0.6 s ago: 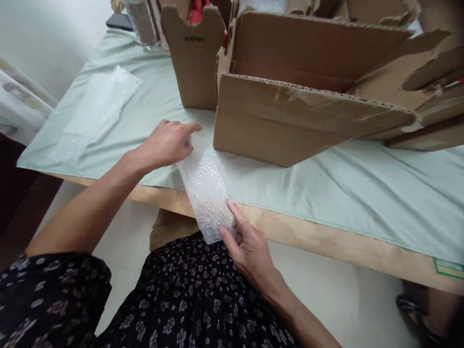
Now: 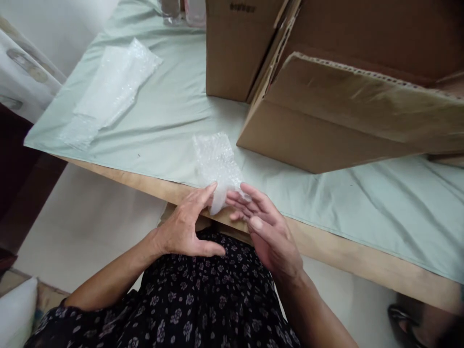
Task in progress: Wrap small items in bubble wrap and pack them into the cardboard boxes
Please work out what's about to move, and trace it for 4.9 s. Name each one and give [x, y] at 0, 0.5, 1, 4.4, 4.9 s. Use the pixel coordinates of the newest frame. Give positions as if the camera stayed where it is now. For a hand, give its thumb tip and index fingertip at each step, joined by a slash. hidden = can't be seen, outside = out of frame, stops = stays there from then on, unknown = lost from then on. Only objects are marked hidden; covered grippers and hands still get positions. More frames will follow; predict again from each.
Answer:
folded bubble wrap bundle: [219, 172] [216, 172] [216, 179] outside outside
cardboard box with red and pink snack packets: [348, 102] [348, 102] [348, 102] [382, 111] [366, 72]
left hand: [226, 241]/[216, 179] [206, 205]/[210, 181] [207, 203]/[213, 196] [296, 159]/[279, 120] [236, 140]/[225, 107]
right hand: [247, 216]/[239, 189] [235, 207]/[225, 198] [236, 195]/[229, 191] [385, 170]/[374, 184] [336, 170]/[327, 174]

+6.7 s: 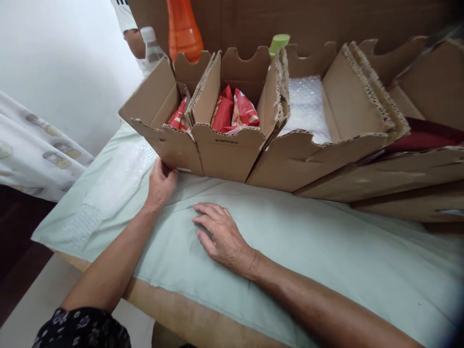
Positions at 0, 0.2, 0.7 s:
left hand: [178, 171]/[172, 160] [182, 176]/[170, 155] [189, 243]/[184, 219]
right hand: [200, 231]/[190, 224] [199, 229]/[190, 226] [201, 252]/[197, 242]

